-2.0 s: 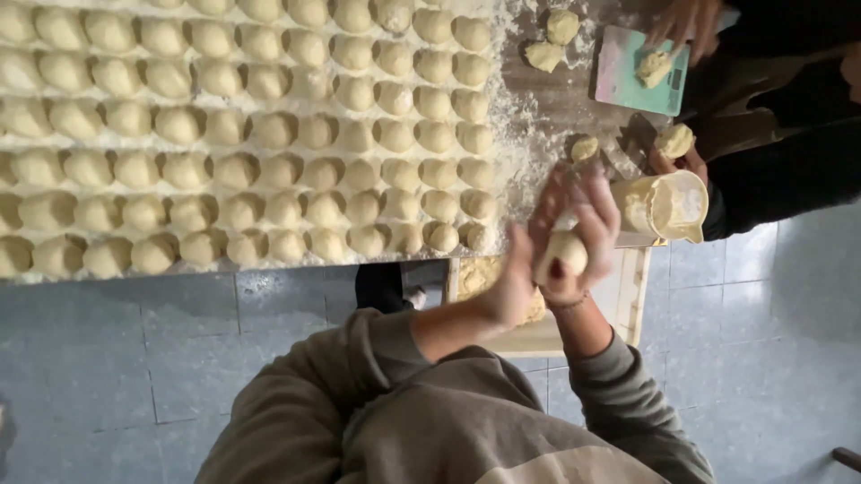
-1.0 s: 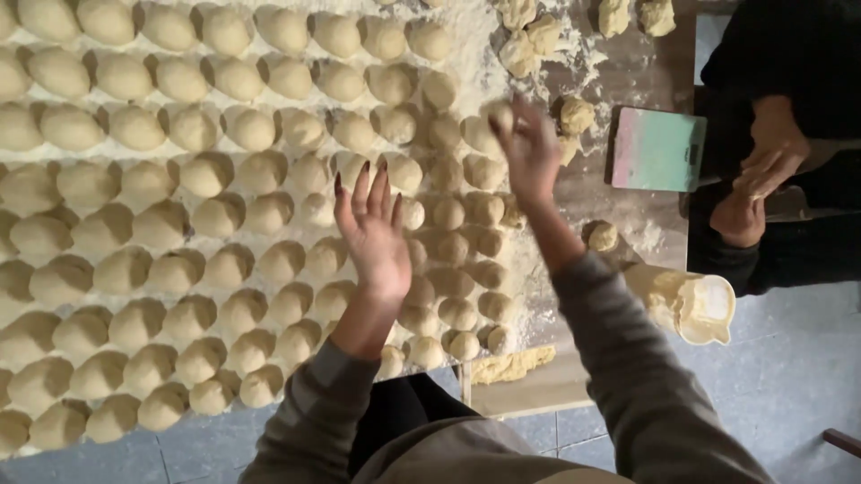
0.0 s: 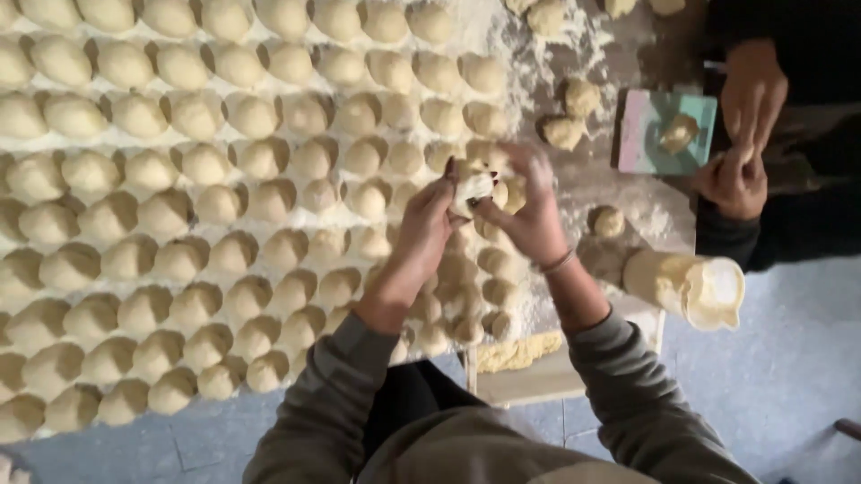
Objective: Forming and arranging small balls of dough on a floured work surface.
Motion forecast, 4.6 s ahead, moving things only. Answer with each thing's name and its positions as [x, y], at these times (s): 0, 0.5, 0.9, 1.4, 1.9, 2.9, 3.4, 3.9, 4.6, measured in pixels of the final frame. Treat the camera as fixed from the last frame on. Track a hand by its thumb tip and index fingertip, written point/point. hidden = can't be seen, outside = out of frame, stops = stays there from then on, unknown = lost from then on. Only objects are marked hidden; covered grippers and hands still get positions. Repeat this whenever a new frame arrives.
dough ball: [472, 191] [543, 279] [607, 374] [628, 462] outside outside outside [494, 455] hidden
left hand: [446, 183]/[465, 175] [519, 251]/[523, 248] [567, 322]/[573, 322] [591, 408]/[586, 403] [594, 424]/[594, 416] [574, 407]/[576, 392] [487, 421]/[559, 347] [436, 363]/[422, 296] [339, 285]/[414, 241]
right hand: [480, 202]/[500, 149] [561, 277]/[556, 243] [594, 370]/[613, 345] [592, 435]/[626, 417] [609, 458]/[625, 421] outside/[638, 448] [564, 467]/[579, 421] [472, 417]/[471, 376] [429, 364]/[417, 291]

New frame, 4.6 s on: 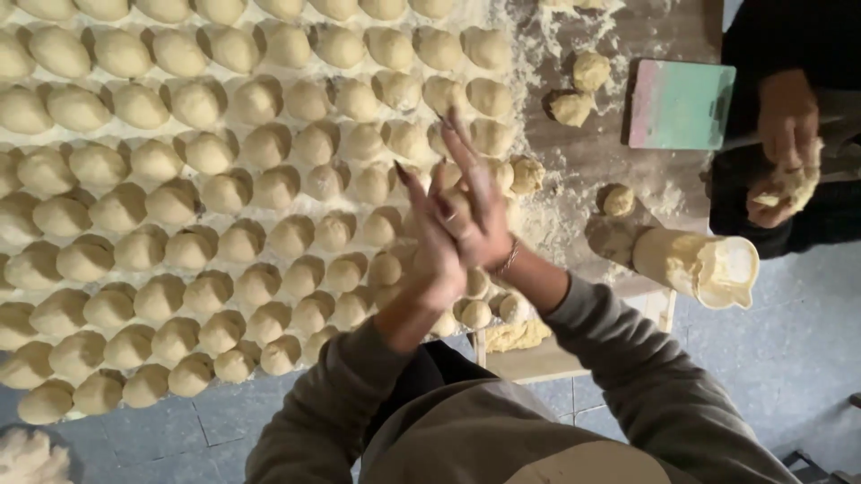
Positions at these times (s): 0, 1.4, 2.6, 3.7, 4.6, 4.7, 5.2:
dough ball: hidden [512, 171] [634, 398] [650, 425] [691, 463] [681, 456] [622, 414]
left hand: [353, 174]/[426, 143] [484, 166]/[496, 155] [639, 375]/[632, 371] [648, 420]/[648, 410] [629, 360]/[607, 304] [619, 378]/[625, 316] [524, 396]/[602, 316]
right hand: [442, 224]/[429, 160] [518, 186]/[543, 145] [641, 423]/[654, 389] [635, 436]/[660, 407] [660, 447]/[697, 430] [645, 472]/[675, 461] [580, 406]/[598, 368]

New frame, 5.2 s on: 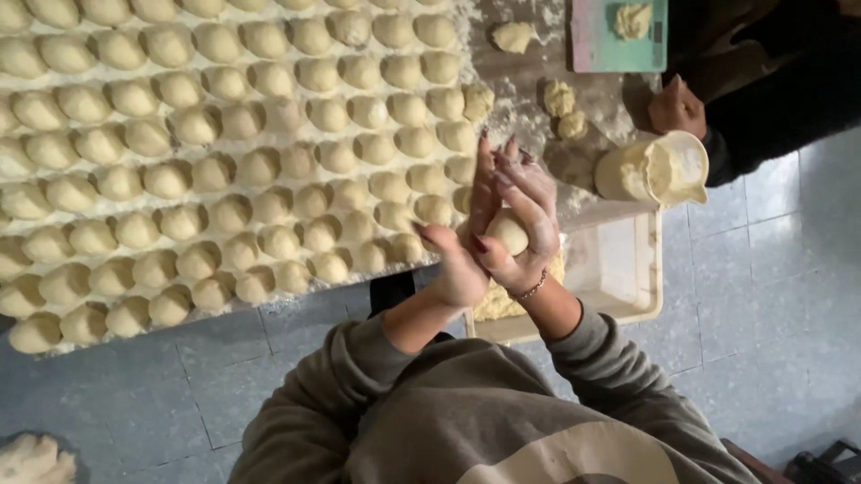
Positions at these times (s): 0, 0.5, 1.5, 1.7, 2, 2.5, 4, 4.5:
dough ball: [507, 235] [395, 193] [348, 22] outside outside outside hidden hidden
dough ball: hidden hidden hidden hidden hidden hidden [562, 283] [582, 331]
left hand: [408, 223]/[482, 139] [304, 133]/[381, 81] outside [170, 9]/outside [201, 40]/[219, 26] [211, 60]/[241, 51] [562, 266]/[559, 270] [583, 311]/[571, 320]
right hand: [472, 240]/[490, 203] [377, 177]/[381, 156] [358, 42]/outside outside outside unknown

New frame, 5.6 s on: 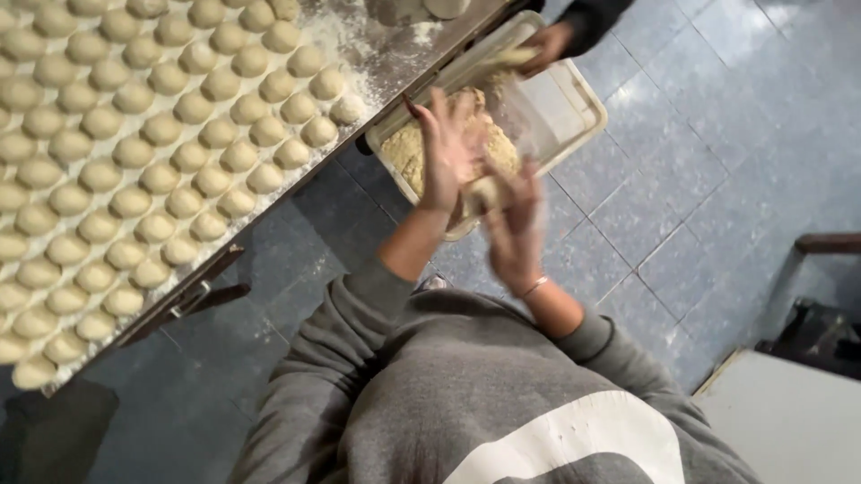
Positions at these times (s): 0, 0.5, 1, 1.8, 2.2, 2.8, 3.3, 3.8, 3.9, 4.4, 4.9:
dough ball: [482, 196] [448, 195] [416, 175] [331, 228] [273, 246] [250, 249] [275, 236] [359, 132] [374, 132] [353, 120] [398, 163]
left hand: [437, 121]/[439, 91] [347, 176]/[398, 95] [290, 158]/[368, 95] [252, 211]/[316, 155] [188, 244]/[245, 182] [161, 257]/[204, 184] [188, 239]/[239, 169] [301, 110]/[317, 94] [311, 102]/[303, 90] [251, 196]/[253, 188] [285, 156]/[283, 151]
right hand: [491, 202]/[536, 151] [438, 194]/[433, 153] [412, 190]/[413, 151] outside outside outside/[379, 12] [383, 46]/[382, 28] [356, 130]/[339, 119] [372, 118]/[358, 111] [355, 133]/[344, 108] [400, 179]/[398, 149]

